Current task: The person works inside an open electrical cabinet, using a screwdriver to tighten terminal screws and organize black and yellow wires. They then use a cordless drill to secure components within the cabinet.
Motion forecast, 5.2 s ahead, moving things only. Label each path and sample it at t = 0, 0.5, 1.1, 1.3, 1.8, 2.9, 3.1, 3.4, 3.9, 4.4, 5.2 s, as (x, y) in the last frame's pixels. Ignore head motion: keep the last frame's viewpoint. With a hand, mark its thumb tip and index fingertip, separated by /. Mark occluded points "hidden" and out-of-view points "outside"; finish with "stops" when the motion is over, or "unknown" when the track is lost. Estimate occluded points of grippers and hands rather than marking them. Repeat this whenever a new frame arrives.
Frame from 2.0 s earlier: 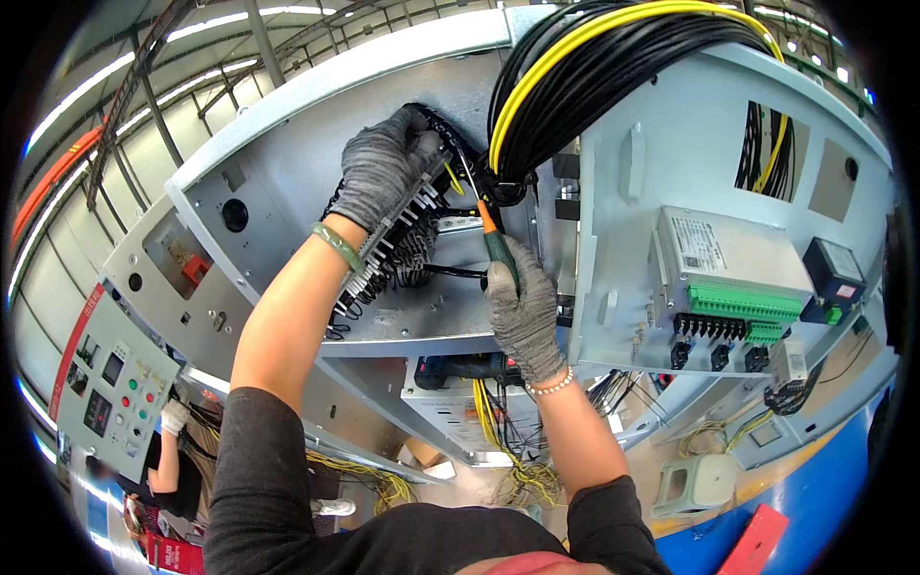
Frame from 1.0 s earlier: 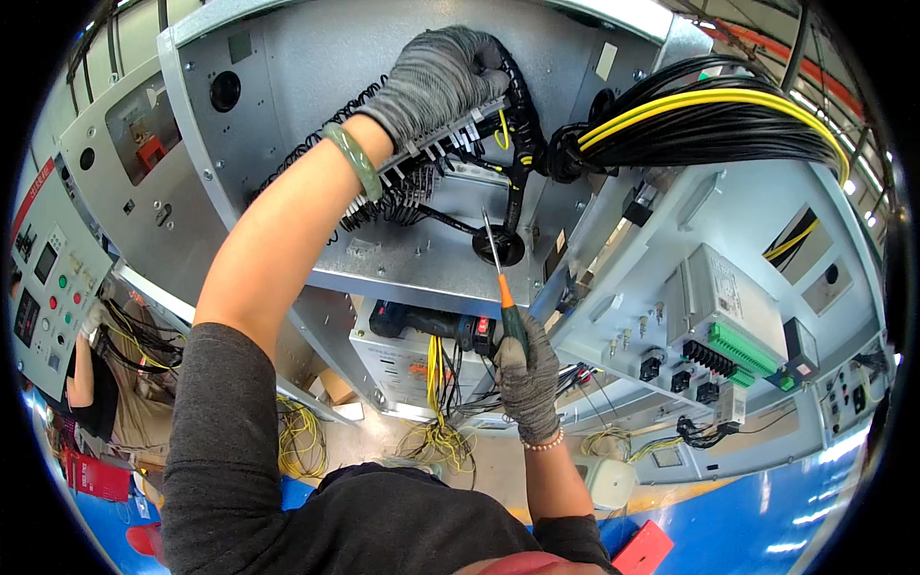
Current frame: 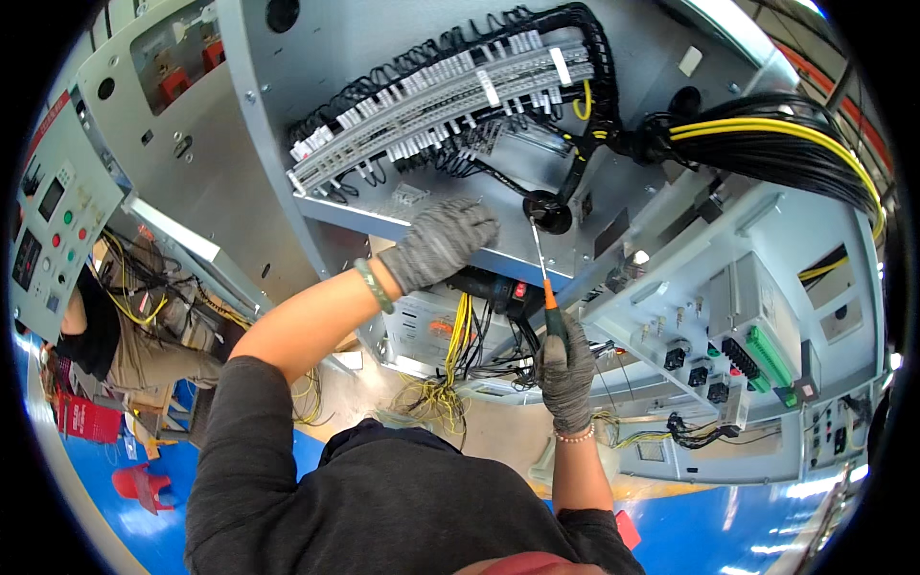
orange and green screwdriver: (549, 295) (551, 265) (539, 231) (532, 222) (515, 198) (516, 206) stops
blue cordless drill: (486, 285) (486, 285) (486, 285) (486, 285) (486, 285) (486, 285) (486, 285) (486, 285) (450, 278) (443, 289) (529, 427)
left hand: (471, 242)/(489, 227) (444, 254)/(447, 229) (407, 280)/(401, 248) (345, 364)/(340, 355) (307, 468)/(305, 469) (323, 366)/(321, 360) (324, 358)/(322, 352) (322, 350)/(323, 344) (323, 356)/(324, 350) (329, 362)/(329, 352) (470, 203)/(468, 190)
right hand: (551, 337)/(553, 317) (555, 304)/(567, 280) (555, 264)/(561, 238) (551, 256)/(557, 225) (537, 232)/(545, 203) (470, 274)/(473, 237) (467, 266)/(476, 230) (460, 307)/(467, 277) (444, 256)/(452, 238) (437, 302)/(436, 266) (496, 435)/(506, 421)

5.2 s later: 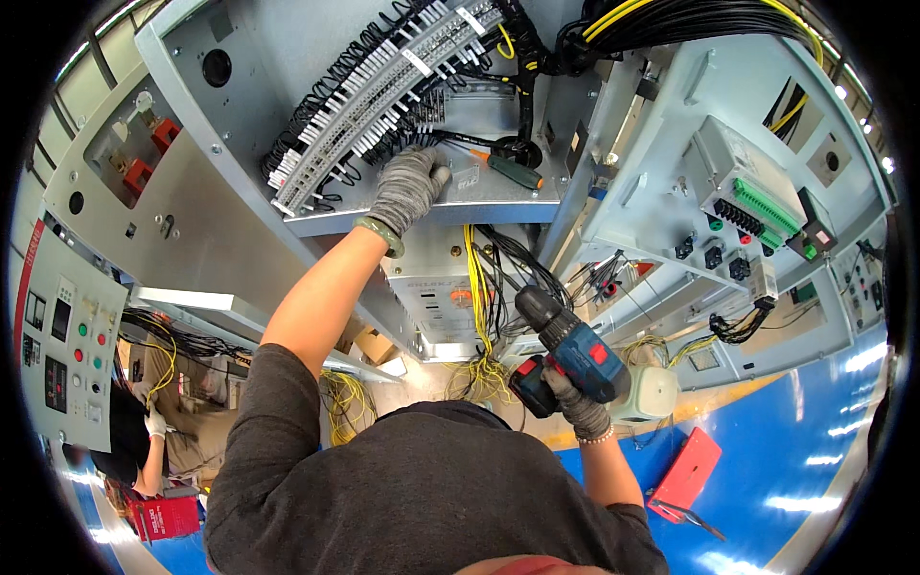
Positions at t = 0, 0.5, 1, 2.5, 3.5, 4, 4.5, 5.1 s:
wired terminal block rail: (374, 95) (374, 95) (374, 95) (381, 90) (386, 69) (389, 21) (388, 15) (396, 0)
blue cordless drill: (571, 356) (575, 323) (575, 321) (624, 283) (644, 287) (628, 269) (586, 267) (573, 225)
small silver screw: hidden (439, 179) (447, 185) (491, 120) (493, 134) (502, 137) (496, 121) (503, 69)
left hand: (444, 172)/(438, 162) (422, 177)/(433, 174) (430, 176)/(444, 177) (379, 132)/(350, 90) (358, 117)/(333, 84) (353, 50)/(360, 23) (363, 34)/(366, 2) (354, 20)/outside
right hand: (543, 375)/(548, 358) (532, 329)/(536, 325) (534, 337)/(534, 325) (577, 311)/(562, 291) (580, 308)/(567, 304) (572, 319)/(559, 291) (587, 314)/(570, 281) (577, 290)/(576, 248)

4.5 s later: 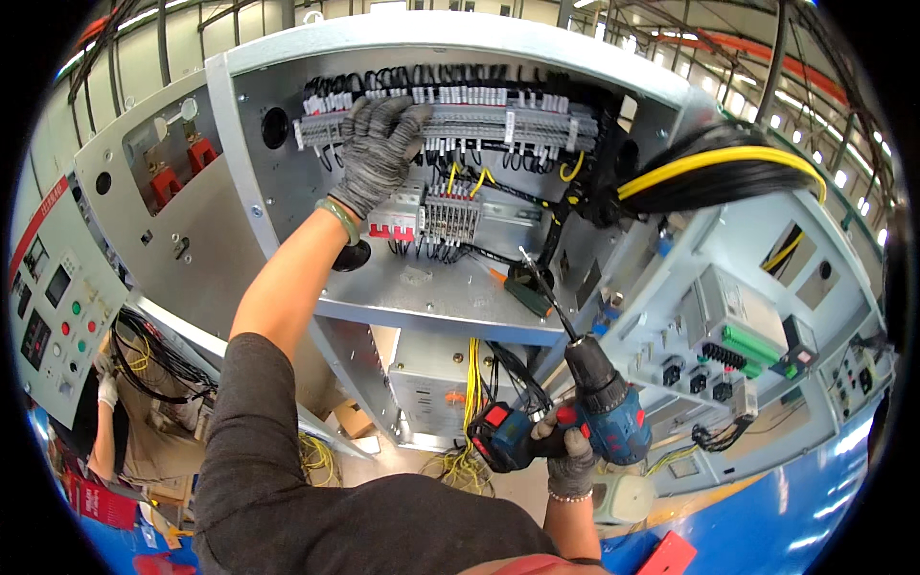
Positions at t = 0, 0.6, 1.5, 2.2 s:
wired terminal block rail: (446, 124) (455, 109) (461, 103) (434, 104)
blue cordless drill: (586, 417) (597, 401) (591, 308) (567, 314)
small silver screw: (523, 252) (539, 202) hidden (486, 103)
left hand: (419, 136)/(430, 107) (414, 120)/(433, 91) (411, 116)/(429, 84) (420, 122)/(446, 92)
right hand: (576, 437)/(564, 405) (570, 415)/(574, 376) (548, 316)/(580, 284) (521, 315)/(534, 304)

